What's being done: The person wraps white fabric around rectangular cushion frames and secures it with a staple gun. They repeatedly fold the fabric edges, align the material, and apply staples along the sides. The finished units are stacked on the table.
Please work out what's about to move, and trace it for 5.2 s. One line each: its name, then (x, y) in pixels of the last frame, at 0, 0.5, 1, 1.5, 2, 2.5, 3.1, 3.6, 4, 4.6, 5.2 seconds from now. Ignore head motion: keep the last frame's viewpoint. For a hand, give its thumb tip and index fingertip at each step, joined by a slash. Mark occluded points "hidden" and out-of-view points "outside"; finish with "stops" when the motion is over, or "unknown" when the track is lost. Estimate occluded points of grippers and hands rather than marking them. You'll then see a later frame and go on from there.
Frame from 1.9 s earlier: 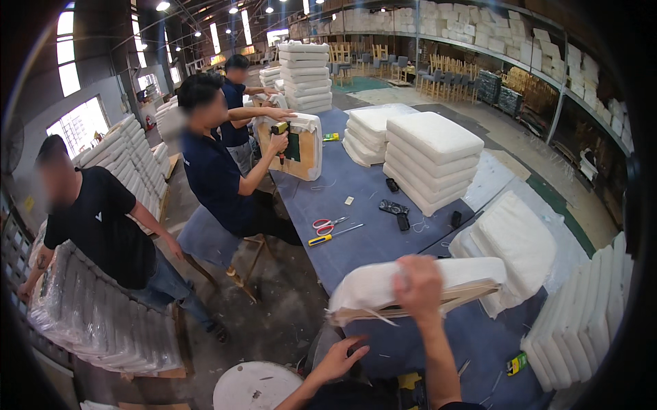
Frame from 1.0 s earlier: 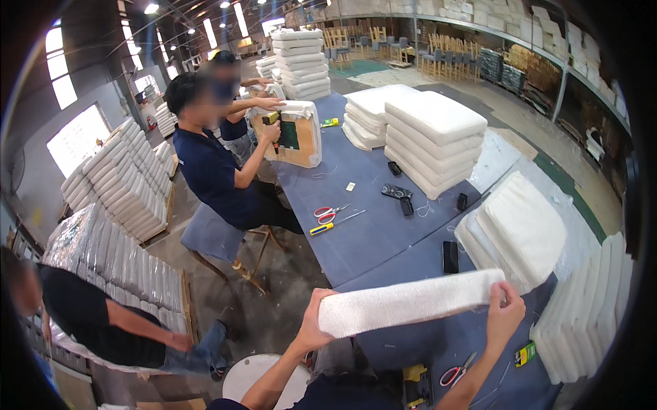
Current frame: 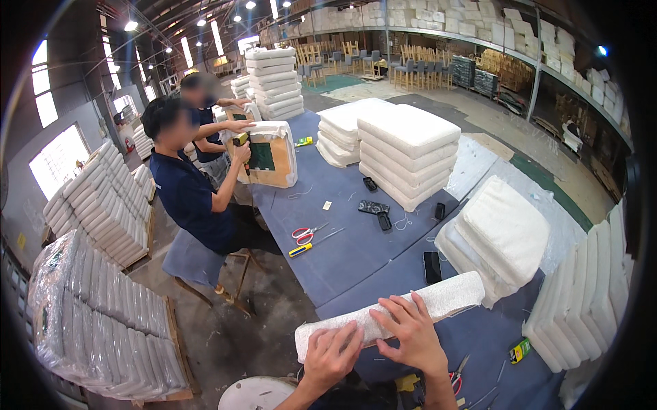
white fabric-covered cushion with wooden frame: (390, 317) (390, 328) (378, 332) (378, 330) (378, 336) (377, 337) (378, 336) (378, 336) (378, 336) (383, 324) (382, 319)
left hand: (361, 347)/(360, 329) (355, 360)/(361, 343) (325, 342)/(332, 330) (339, 337)/(347, 316) (339, 347)/(346, 326) (339, 349)/(343, 326) (340, 347)/(344, 327) (340, 346)/(344, 327) (337, 346)/(343, 326) (343, 334)/(354, 311) (363, 313)/(371, 304)
right hand: (379, 342)/(374, 313) (384, 353)/(375, 330) (358, 336)/(351, 328) (359, 332)/(353, 322) (363, 341)/(353, 331) (358, 342)/(350, 332) (361, 342)/(349, 331) (359, 343)/(351, 331) (357, 342)/(352, 332) (370, 327)/(361, 316) (400, 305)/(399, 301)

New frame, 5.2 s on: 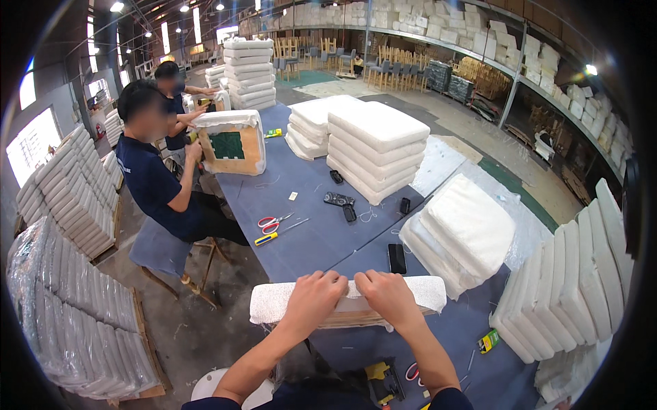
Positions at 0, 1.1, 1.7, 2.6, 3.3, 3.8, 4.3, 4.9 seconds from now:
white fabric-covered cushion with wooden frame: (348, 302) (347, 295) (349, 302) (335, 300) (343, 282) (345, 280) (347, 290) (345, 308)
left hand: (329, 296)/(337, 286) (340, 287)/(345, 274) (336, 305)/(347, 293) (393, 277)/(396, 271) (385, 252)/(387, 248) (298, 270)/(307, 255) (307, 297)/(316, 280) (380, 310)/(383, 275)
right hand: (366, 288)/(365, 284) (357, 283)/(354, 273) (397, 290)/(394, 280) (409, 282)/(406, 279) (403, 258)/(399, 244) (395, 259)/(391, 249) (403, 264)/(403, 256) (387, 318)/(392, 281)

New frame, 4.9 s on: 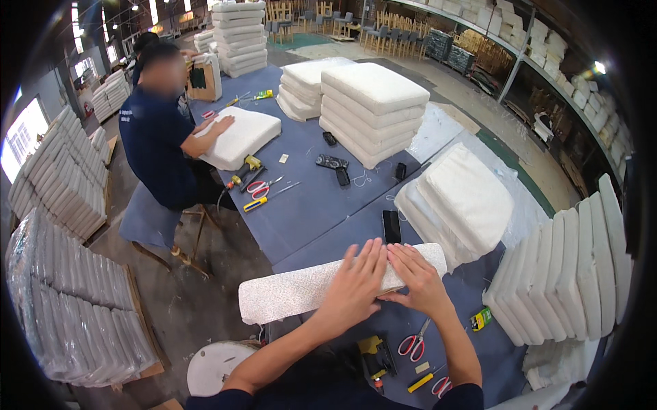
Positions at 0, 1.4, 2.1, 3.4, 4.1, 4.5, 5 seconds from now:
white fabric-covered cushion with wooden frame: (339, 284) (367, 294) (381, 253) (371, 287) (393, 284) (385, 282) (359, 276)
small beige card: (422, 367) (422, 367) (422, 367) (422, 367) (422, 367) (429, 357) (438, 342)
left hand: (376, 287)/(381, 250) (403, 291)/(421, 266) (424, 219)/(421, 229) (448, 252)/(447, 242) (430, 267)/(446, 256) (429, 269)/(445, 258) (431, 275)/(454, 235)
right hand: (383, 296)/(390, 257) (432, 295)/(413, 308) (414, 245)/(399, 264) (434, 278)/(416, 292) (429, 271)/(413, 277) (425, 337)/(430, 335) (441, 337)/(445, 333)

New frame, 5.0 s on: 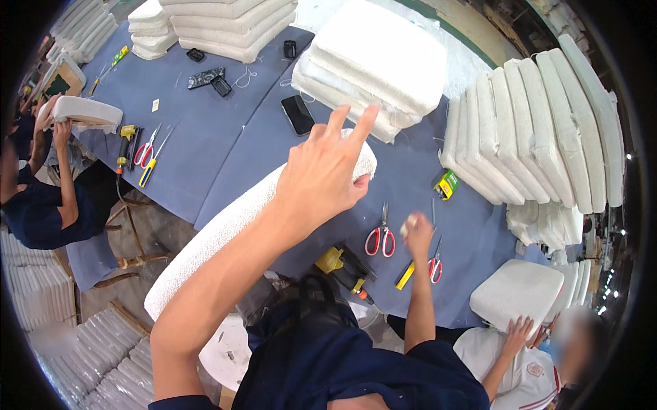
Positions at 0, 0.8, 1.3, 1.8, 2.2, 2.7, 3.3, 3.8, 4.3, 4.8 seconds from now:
white fabric-covered cushion with wooden frame: (251, 225) (256, 218) (263, 208) (243, 208) (239, 211) (242, 211) (258, 220) (263, 227) (265, 259) (271, 193)
yellow and black staple gun: (344, 268) (344, 268) (344, 268) (342, 263) (353, 255) (390, 204) (382, 203) (383, 262) (380, 268) (380, 268)
small beige card: (408, 225) (352, 155) (369, 150) (390, 172) stops
left hand: (357, 176)/(369, 108) (354, 179)/(312, 99) (351, 179)/(316, 96) (346, 165)/(354, 132) (349, 161)/(358, 128) (342, 163)/(357, 128) (331, 165)/(351, 120) (203, 321)/(185, 293) (219, 319)/(175, 302) (211, 250)/(168, 225)
right hand: (408, 220)/(411, 214) (352, 141)/(341, 128) (379, 130)/(368, 121) (338, 276)/(347, 253) (346, 261)/(354, 245) (374, 208)/(372, 213) (358, 213)/(366, 195) (372, 272)/(386, 258) (409, 166)/(374, 147) (433, 122)/(409, 113)

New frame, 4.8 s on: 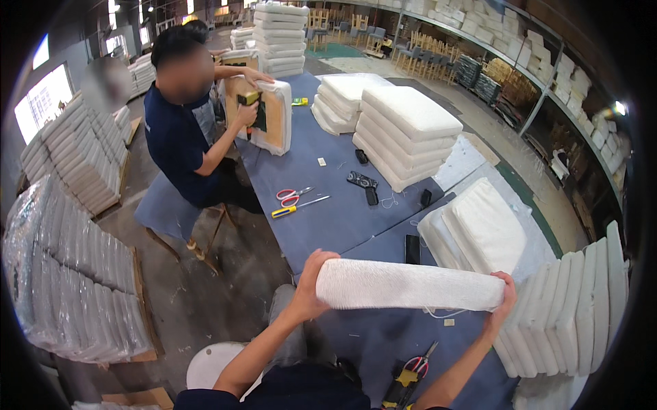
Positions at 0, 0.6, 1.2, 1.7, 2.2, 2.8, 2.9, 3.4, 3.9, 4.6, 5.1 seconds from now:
white fabric-covered cushion with wooden frame: (409, 286) (420, 257) (407, 265) (411, 258) (418, 253) (403, 255) (400, 256) (400, 260) (413, 240) (406, 270) (402, 276)
left hand: (344, 296)/(336, 261) (319, 289)/(326, 258) (328, 262)/(341, 227) (350, 229)/(356, 213) (409, 262)/(429, 232) (416, 271)/(434, 254) (418, 273)/(435, 254) (420, 268)/(438, 245) (475, 237)/(467, 240) (432, 294)/(459, 290) (433, 304)/(460, 299)
right hand: (504, 286)/(493, 278) (449, 232)/(449, 236) (468, 256)/(470, 256) (477, 251)/(483, 257) (411, 270)/(435, 241) (416, 288)/(438, 262) (417, 289)/(442, 268) (457, 299)/(452, 295) (462, 255)/(454, 258) (450, 316)/(448, 306) (448, 317)/(444, 308)

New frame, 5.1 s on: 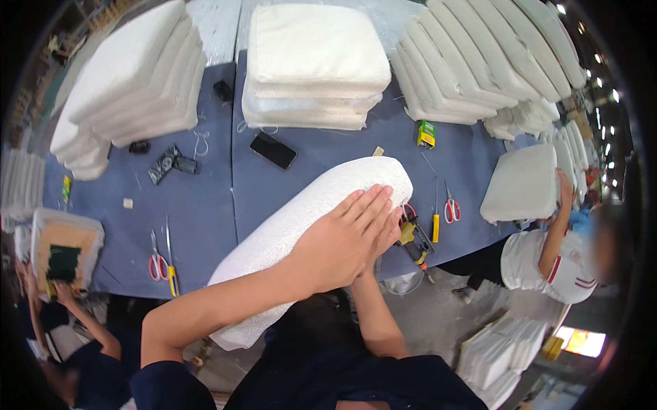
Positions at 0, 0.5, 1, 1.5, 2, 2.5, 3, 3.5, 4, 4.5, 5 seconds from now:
white fabric-covered cushion with wooden frame: (306, 244) (260, 195) (253, 183) (252, 194) (249, 199) (253, 196) (261, 196) (256, 202) (261, 200) (260, 201) (250, 199)
yellow and black staple gun: (413, 240) (413, 240) (413, 238) (422, 227) (361, 162) (355, 170) (345, 205) (357, 185) (342, 202) (320, 234) (325, 207)
left hand: (369, 241)/(389, 201) (326, 117)/(313, 96) (308, 113)/(301, 83) (317, 118)/(312, 83) (321, 126)/(318, 87) (309, 140)/(322, 91) (299, 117)/(296, 118) (298, 150)/(301, 110) (287, 167)/(307, 111) (280, 135)/(283, 138) (269, 167)/(275, 124)
right hand: (392, 209)/(376, 198) (328, 129)/(313, 141) (403, 244)/(415, 228) (410, 225)/(413, 217) (346, 154)/(353, 154) (332, 171)/(338, 160) (320, 204)/(325, 195) (325, 186)/(330, 172) (312, 202)/(320, 186) (297, 233)/(303, 223) (299, 206)/(305, 193)

